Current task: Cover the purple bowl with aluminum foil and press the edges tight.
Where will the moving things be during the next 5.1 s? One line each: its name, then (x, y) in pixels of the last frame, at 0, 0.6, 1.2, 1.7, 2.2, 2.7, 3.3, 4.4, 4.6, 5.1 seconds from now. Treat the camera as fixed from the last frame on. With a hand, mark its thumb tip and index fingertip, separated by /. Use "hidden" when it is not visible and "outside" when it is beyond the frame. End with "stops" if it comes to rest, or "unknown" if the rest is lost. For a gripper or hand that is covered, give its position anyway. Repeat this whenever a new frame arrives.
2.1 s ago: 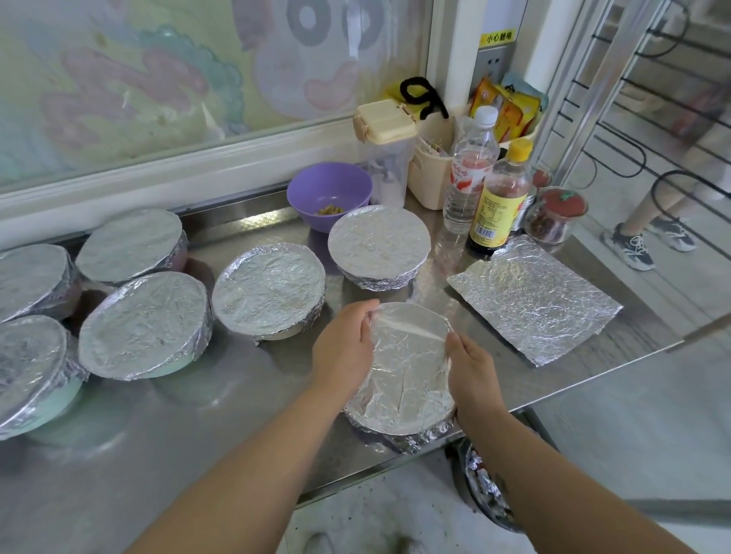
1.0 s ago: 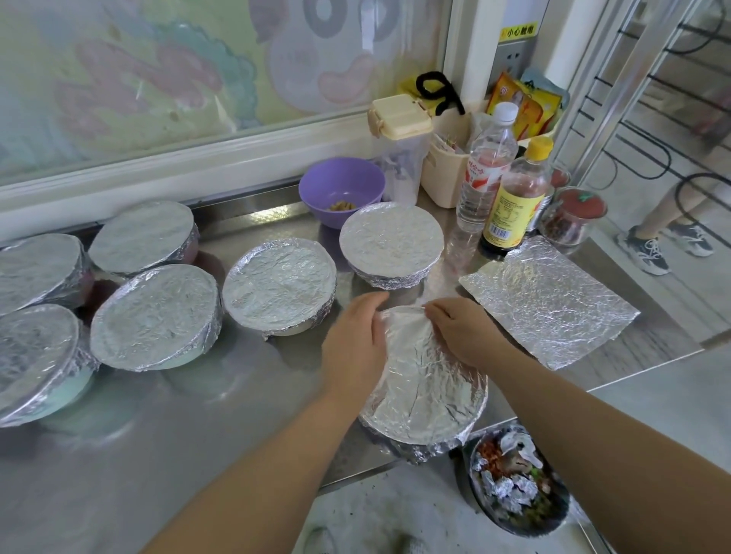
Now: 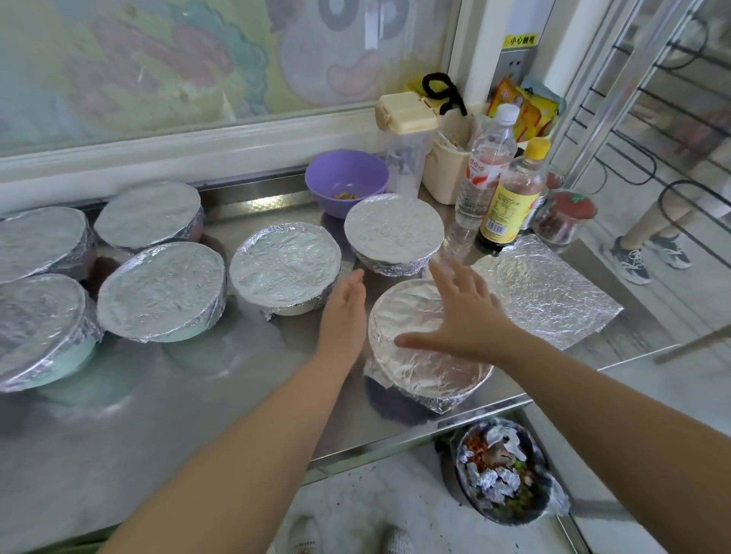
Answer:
left hand: (361, 289)/(366, 275) (364, 370)/(363, 362) (374, 366)/(372, 364) (376, 376)/(375, 370) (361, 351)/(397, 364) (363, 320)/(397, 338) (354, 320)/(373, 319) (384, 391)/(387, 368) (387, 384)/(388, 368) (382, 372)/(377, 367)
right hand: (394, 343)/(432, 260) (381, 386)/(382, 284) (382, 388)/(383, 285) (381, 388)/(382, 286) (381, 387)/(382, 285) (381, 387)/(382, 285) (378, 374)/(397, 274) (389, 392)/(392, 288) stops

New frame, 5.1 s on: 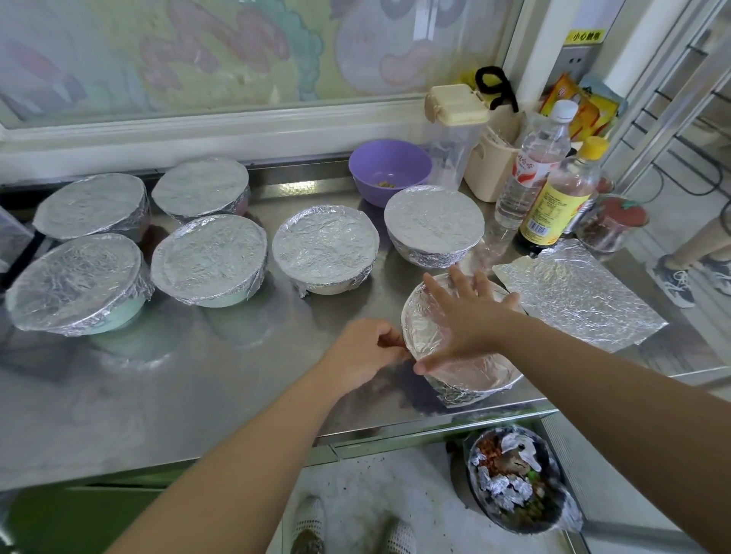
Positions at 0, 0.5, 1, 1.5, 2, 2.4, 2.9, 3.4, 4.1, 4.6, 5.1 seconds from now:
left hand: (409, 357)/(405, 352) (409, 349)/(406, 335) (404, 358)/(403, 357) (410, 364)/(417, 358) (413, 370)/(414, 361) (413, 367)/(412, 364) (411, 346)/(399, 326) (408, 376)/(408, 363) (401, 371)/(411, 375) (406, 356)/(411, 369) (405, 375)/(414, 363)
right hand: (415, 376)/(425, 276) (409, 369)/(430, 274) (428, 387)/(422, 278) (429, 393)/(420, 285) (428, 390)/(421, 284) (426, 391)/(420, 283) (416, 371)/(434, 278) (429, 396)/(414, 287) stops

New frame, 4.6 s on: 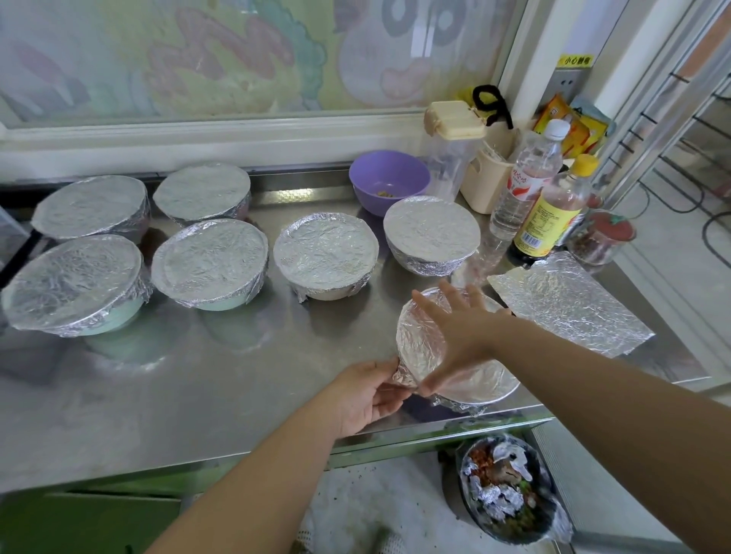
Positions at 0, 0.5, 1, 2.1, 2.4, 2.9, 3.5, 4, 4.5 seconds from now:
left hand: (403, 362)/(408, 374) (402, 381)/(411, 369) (393, 381)/(406, 374) (399, 374)/(407, 368) (401, 378)/(398, 361) (395, 394)/(397, 374) (401, 370)/(402, 365) (401, 364)/(404, 351) (394, 363)/(411, 326)

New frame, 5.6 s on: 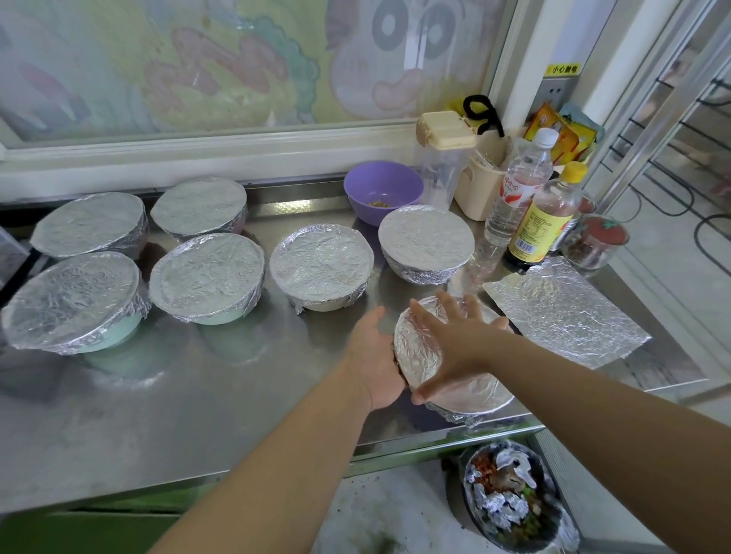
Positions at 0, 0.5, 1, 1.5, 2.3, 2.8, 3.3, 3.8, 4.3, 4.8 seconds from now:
left hand: (390, 312)/(431, 341) (393, 297)/(423, 324) (406, 286)/(436, 322) (365, 324)/(395, 325) (356, 289)/(378, 286) (393, 370)/(399, 378) (391, 386)/(396, 375) (398, 384)/(395, 379) (395, 380)/(384, 376) (388, 359)/(404, 363)
right hand: (415, 408)/(411, 301) (413, 408)/(412, 301) (410, 407)/(411, 300) (396, 384)/(419, 290) (397, 363)/(439, 283) (410, 402)/(409, 300) stops

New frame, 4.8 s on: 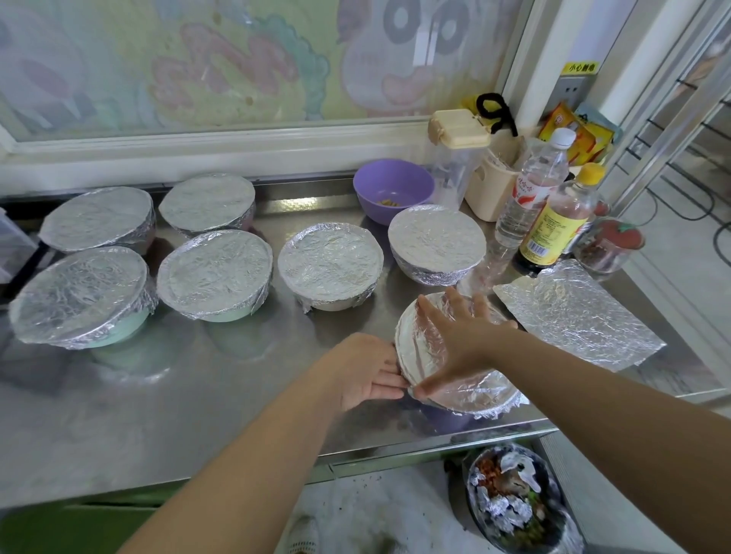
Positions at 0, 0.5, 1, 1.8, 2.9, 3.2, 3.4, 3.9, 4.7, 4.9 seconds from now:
left hand: (397, 361)/(413, 365) (408, 322)/(434, 353) (407, 315)/(438, 336) (405, 386)/(418, 375) (401, 302)/(437, 319) (373, 310)/(382, 311) (389, 362)/(395, 358) (404, 382)/(403, 369) (398, 370)/(394, 363) (400, 371)/(391, 340)
right hand: (417, 401)/(420, 298) (415, 401)/(419, 298) (409, 396)/(423, 296) (411, 399)/(417, 296) (401, 382)/(432, 291) (409, 379)/(427, 281) (409, 395)/(408, 295) stops

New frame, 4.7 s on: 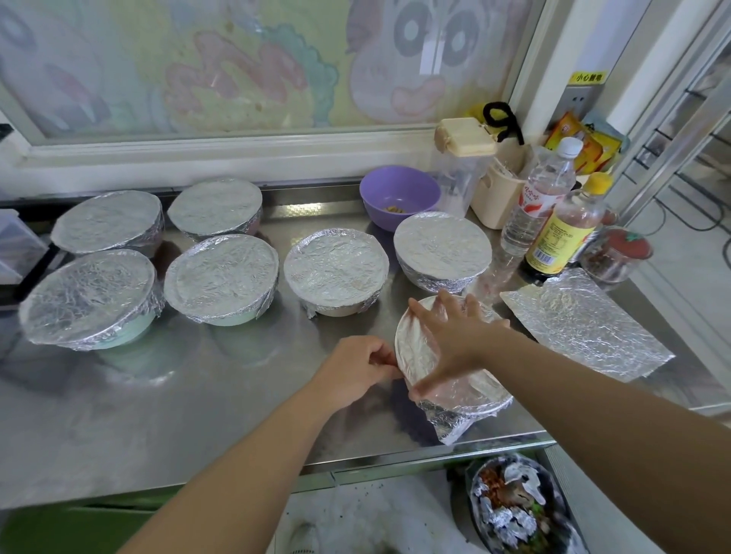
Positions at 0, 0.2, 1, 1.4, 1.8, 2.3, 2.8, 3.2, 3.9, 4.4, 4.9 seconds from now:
left hand: (402, 378)/(398, 370) (405, 378)/(396, 347) (398, 364)/(391, 362) (413, 403)/(407, 375) (406, 397)/(405, 387) (411, 387)/(393, 376) (390, 367)/(381, 362) (401, 413)/(398, 379) (399, 382)/(392, 379) (397, 392)/(390, 380) (406, 374)/(403, 374)
right hand: (412, 402)/(410, 301) (414, 403)/(409, 301) (417, 394)/(412, 298) (417, 399)/(410, 301) (416, 399)/(410, 301) (415, 398)/(410, 301) (394, 375)/(431, 296) stops

